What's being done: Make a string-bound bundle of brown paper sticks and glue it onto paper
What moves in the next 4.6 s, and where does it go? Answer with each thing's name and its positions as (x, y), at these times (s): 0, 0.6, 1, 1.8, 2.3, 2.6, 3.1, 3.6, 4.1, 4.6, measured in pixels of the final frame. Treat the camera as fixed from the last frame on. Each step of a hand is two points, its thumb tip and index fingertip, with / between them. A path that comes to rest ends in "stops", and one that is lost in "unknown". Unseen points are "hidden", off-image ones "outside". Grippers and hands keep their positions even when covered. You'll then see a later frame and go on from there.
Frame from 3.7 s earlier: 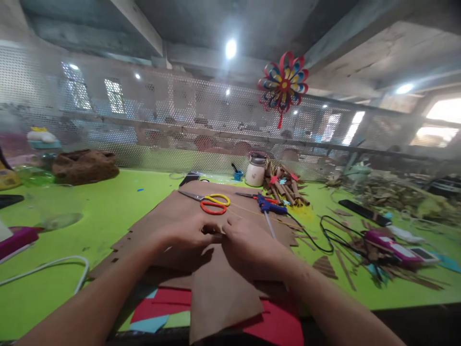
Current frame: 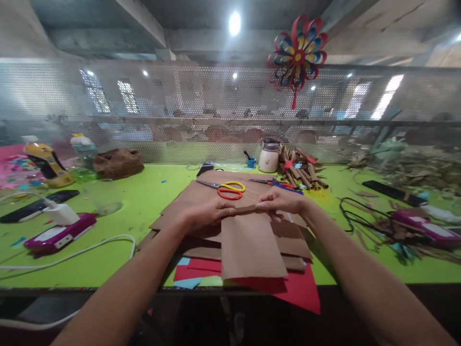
brown paper sheet with pleated edge: (250, 242) (261, 227) (238, 248) (243, 255) (246, 248) (244, 254) (241, 252) (238, 246) (246, 248) (247, 245)
left hand: (239, 211)/(244, 218) (239, 209)/(244, 217) (240, 213)/(241, 216) (237, 225)/(237, 228) (233, 229)/(237, 228) (236, 232)/(240, 229) (238, 213)/(241, 221) (240, 217)/(238, 227) (244, 219)/(242, 223) (244, 216)/(244, 221)
right hand: (260, 205)/(263, 213) (252, 207)/(246, 210) (241, 217)/(241, 222) (246, 226)/(246, 230) (259, 229)/(252, 232) (254, 233)/(249, 233) (248, 223)/(242, 224) (243, 218)/(240, 214) (245, 215)/(256, 222) (247, 214)/(252, 223)

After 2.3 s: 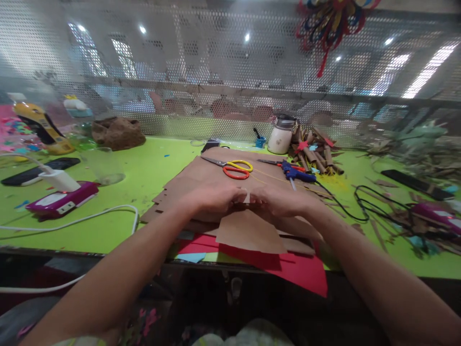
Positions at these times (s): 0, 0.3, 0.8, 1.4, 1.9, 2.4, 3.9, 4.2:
brown paper sheet with pleated edge: (249, 227) (247, 233) (245, 231) (242, 225) (251, 228) (253, 225) (246, 211) (239, 216)
left hand: (237, 207)/(241, 207) (240, 211)/(244, 208) (245, 192)/(247, 201) (247, 197)/(243, 206) (251, 199)/(248, 203) (251, 196)/(250, 201) unknown
right hand: (265, 210)/(257, 212) (260, 213)/(253, 213) (255, 203)/(248, 203) (249, 198)/(246, 193) (252, 194)/(263, 203) (255, 194)/(258, 203) (270, 198)/(258, 190) (257, 195)/(252, 193)

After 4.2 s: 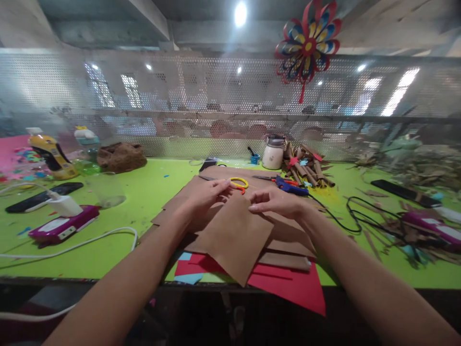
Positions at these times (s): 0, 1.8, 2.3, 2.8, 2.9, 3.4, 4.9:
brown paper sheet with pleated edge: (236, 234) (246, 236) (246, 238) (247, 247) (248, 246) (246, 241) (246, 237)
right hand: (251, 211)/(247, 210) (263, 225)/(255, 224) unknown

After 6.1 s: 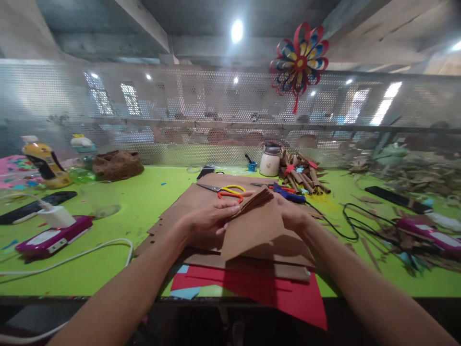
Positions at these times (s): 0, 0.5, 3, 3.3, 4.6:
brown paper sheet with pleated edge: (254, 223) (234, 233) (242, 253) (238, 247) (248, 250)
left hand: (241, 209)/(243, 222) (234, 198)/(239, 203) (243, 219)/(242, 229) (241, 219)/(238, 230) unknown
right hand: (257, 217)/(245, 204) (250, 217)/(241, 220) (253, 229)/(247, 227) (250, 225)/(247, 226) (245, 221)/(257, 228)

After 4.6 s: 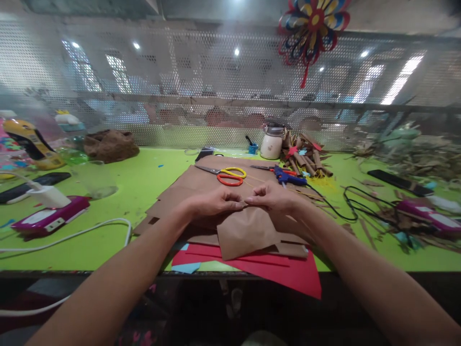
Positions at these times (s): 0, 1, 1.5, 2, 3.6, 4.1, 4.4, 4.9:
brown paper sheet with pleated edge: (246, 230) (252, 215) (254, 203) (234, 201) (240, 220) (241, 219) (242, 227) (236, 226)
right hand: (244, 202)/(256, 209) (253, 190)/(259, 193) (261, 182)/(251, 172) (252, 194)/(248, 193) (252, 214)/(250, 216) (264, 219)/(255, 217) (259, 223)/(246, 221) (249, 209)/(246, 212)

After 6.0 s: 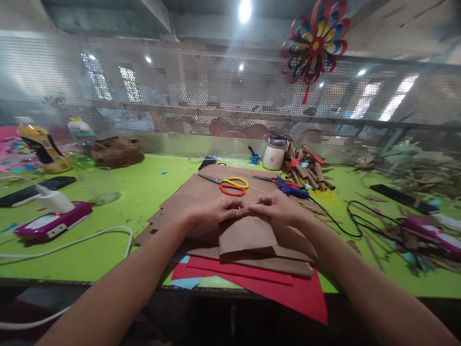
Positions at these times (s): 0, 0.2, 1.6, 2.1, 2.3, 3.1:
brown paper sheet with pleated edge: (246, 232) (249, 233) (259, 218) (252, 223) (252, 226) (250, 214)
right hand: (251, 210)/(258, 217) (251, 207)/(259, 214) (260, 196)/(259, 203) (256, 206)/(255, 209) (253, 209)/(249, 213) (261, 190)/(252, 193)

